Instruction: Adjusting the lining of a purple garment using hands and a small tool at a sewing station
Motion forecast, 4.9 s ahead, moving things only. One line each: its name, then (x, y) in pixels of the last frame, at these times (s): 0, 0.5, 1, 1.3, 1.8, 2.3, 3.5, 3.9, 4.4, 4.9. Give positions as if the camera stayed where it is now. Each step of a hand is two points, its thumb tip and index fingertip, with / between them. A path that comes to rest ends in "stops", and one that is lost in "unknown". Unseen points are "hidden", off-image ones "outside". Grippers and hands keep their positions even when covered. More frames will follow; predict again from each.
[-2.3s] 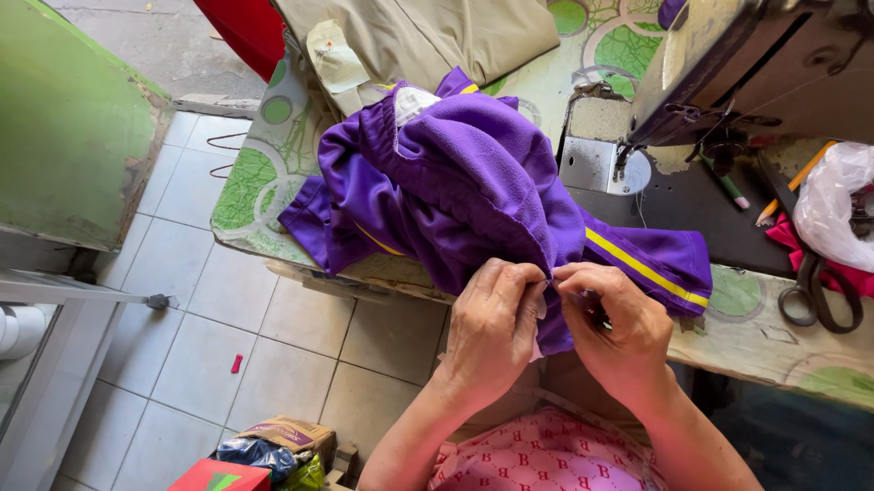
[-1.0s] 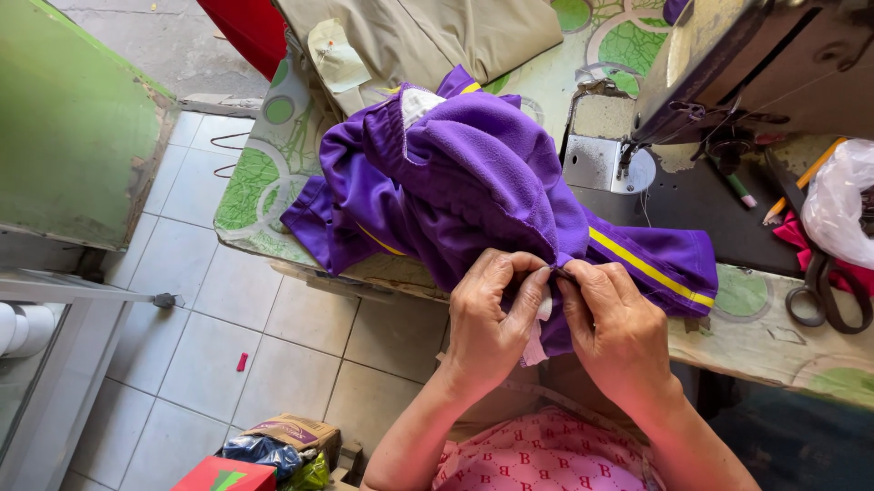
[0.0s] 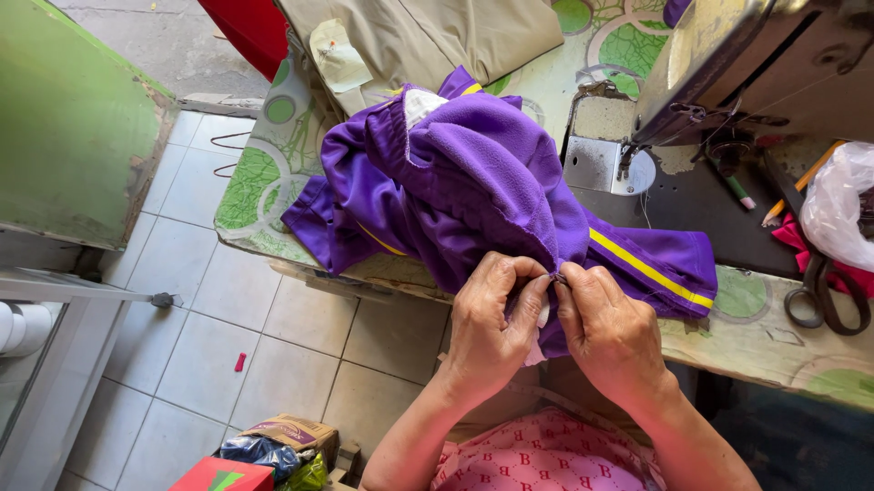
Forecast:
small dark thread snips: (560, 280) (590, 306) (595, 291) (571, 302) (557, 276) (564, 275) (596, 286) (581, 294) (566, 284) (567, 281)
right hand: (560, 288)/(564, 267) (566, 277)/(563, 276) (566, 266)/(566, 270) (557, 297)/(556, 284) (557, 285)/(560, 266) (560, 281)/(563, 264) (566, 271)/(569, 264) (561, 279)/(563, 266) (561, 292)/(562, 278) (565, 284)/(561, 274)

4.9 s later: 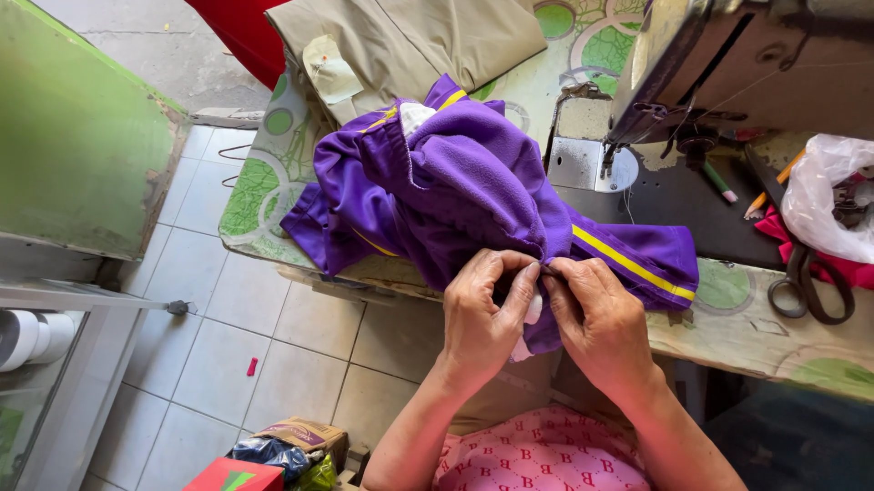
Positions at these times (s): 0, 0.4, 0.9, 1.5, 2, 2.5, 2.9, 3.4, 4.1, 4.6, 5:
purple garment with yellow stripes: (462, 192) (460, 199) (464, 205) (459, 225) (461, 225) (461, 218) (470, 207) stops
small dark thread snips: (553, 274) (553, 271) (557, 278) (580, 306) (586, 294) (611, 316) (564, 292) (570, 290) (564, 291) (592, 311) (581, 308)
left hand: (532, 266)/(534, 268) (530, 265)/(532, 267) (537, 278)/(538, 280) (527, 302)/(528, 304) (524, 307)/(528, 308) (542, 280)/(539, 280) (540, 280)/(541, 282) (546, 286)/(547, 288) (544, 290)/(546, 290) (539, 294)/(539, 294) (536, 297)/(541, 299)
right hand: (551, 277)/(547, 267) (548, 273)/(546, 264) (549, 278)/(549, 264) (546, 293)/(554, 286) (554, 290)/(559, 285) (569, 302)/(585, 281) (561, 293)/(558, 279) (564, 289)/(560, 278) (558, 294)/(555, 279) (557, 293)/(566, 285) (560, 291)/(564, 296)

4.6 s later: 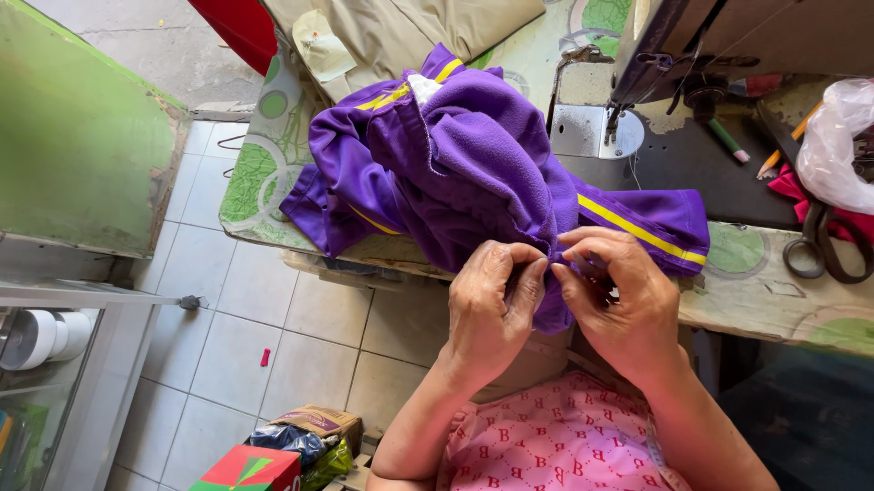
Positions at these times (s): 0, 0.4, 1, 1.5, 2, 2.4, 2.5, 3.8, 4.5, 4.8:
small dark thread snips: (595, 277) (584, 275) (593, 287) (564, 264) (562, 266) (595, 284) (591, 285) (567, 266) stops
right hand: (559, 260)/(568, 252) (563, 259)/(566, 263) (564, 275)/(568, 261) (561, 270)/(558, 257) (558, 273)/(558, 254) (559, 270)/(569, 259) (557, 269)/(566, 266) (566, 272)/(564, 260) stops

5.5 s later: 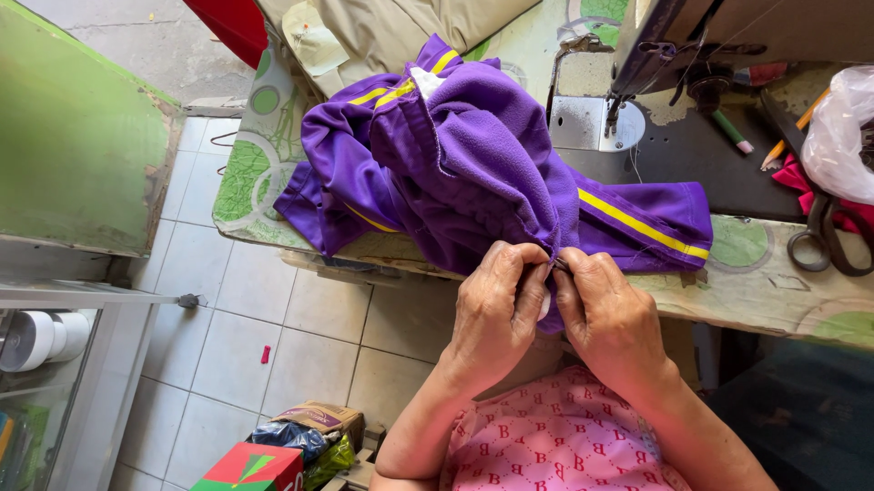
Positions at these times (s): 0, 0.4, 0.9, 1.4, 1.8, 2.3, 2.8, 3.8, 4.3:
small dark thread snips: (563, 267) (584, 282) (589, 277) (601, 264) (596, 264) (560, 261) (561, 263) (607, 249) (609, 281)
left hand: (541, 266)/(546, 260) (538, 267)/(543, 262) (540, 264)/(540, 261) (532, 267)/(535, 266) (546, 252)/(547, 247) (540, 250)/(543, 248) (540, 258)/(544, 254) (538, 266)/(534, 261) (536, 248)/(534, 248)
right hand: (559, 272)/(557, 254) (558, 270)/(559, 255) (558, 266)/(566, 259) (578, 245)/(580, 249) (575, 247)/(576, 247) (558, 268)/(555, 254) (559, 267)/(558, 251) (580, 241)/(583, 243) (573, 264)/(581, 247)

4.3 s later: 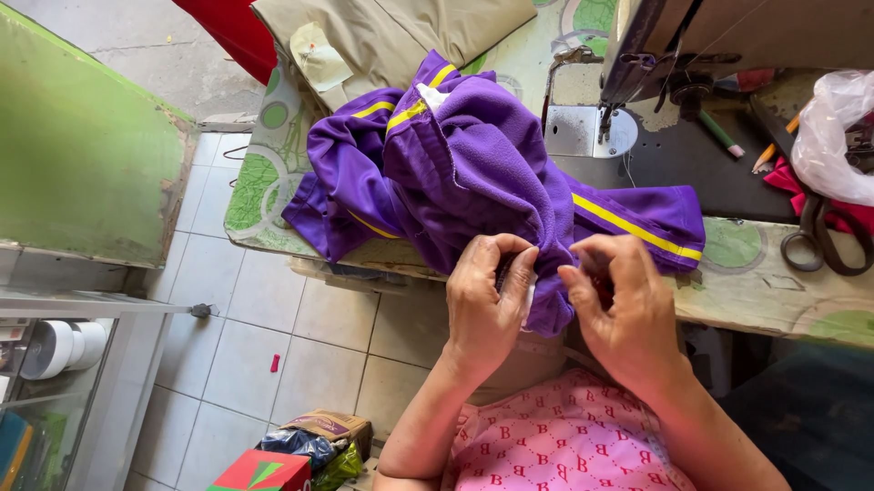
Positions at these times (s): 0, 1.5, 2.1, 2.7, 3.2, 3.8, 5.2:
small dark thread snips: (601, 282) (579, 281) (597, 261) (555, 269) (550, 267) (546, 266) (553, 270)
left hand: (529, 250)/(528, 251) (532, 270)/(534, 272) (533, 260)/(530, 257) (522, 256)/(525, 258) (527, 259)/(528, 259) (520, 262)/(524, 266) (532, 249)/(530, 247)
right hand: (566, 266)/(574, 249) (550, 269)/(549, 257) (563, 256)/(568, 248) (548, 270)/(547, 258) stops

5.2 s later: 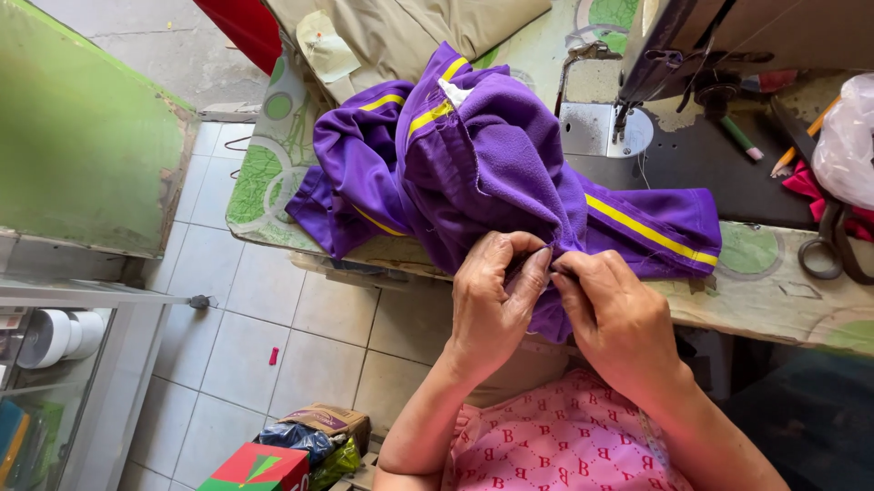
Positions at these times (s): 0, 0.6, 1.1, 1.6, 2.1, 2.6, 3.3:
small dark thread snips: (564, 273) (558, 260) (560, 260) (590, 278) (599, 267) (608, 284) (565, 265)
left hand: (544, 252)/(543, 249) (538, 257)/(538, 254) (542, 260)/(543, 259) (534, 267)/(535, 263) (545, 267)/(545, 268) (554, 254)/(552, 252) (547, 260)/(547, 261)
right hand: (558, 275)/(558, 262) (558, 264)/(555, 250) (556, 266)/(555, 247) (552, 264)/(563, 247) (573, 252)/(585, 262) (579, 269)/(588, 254) (562, 271)/(561, 258)

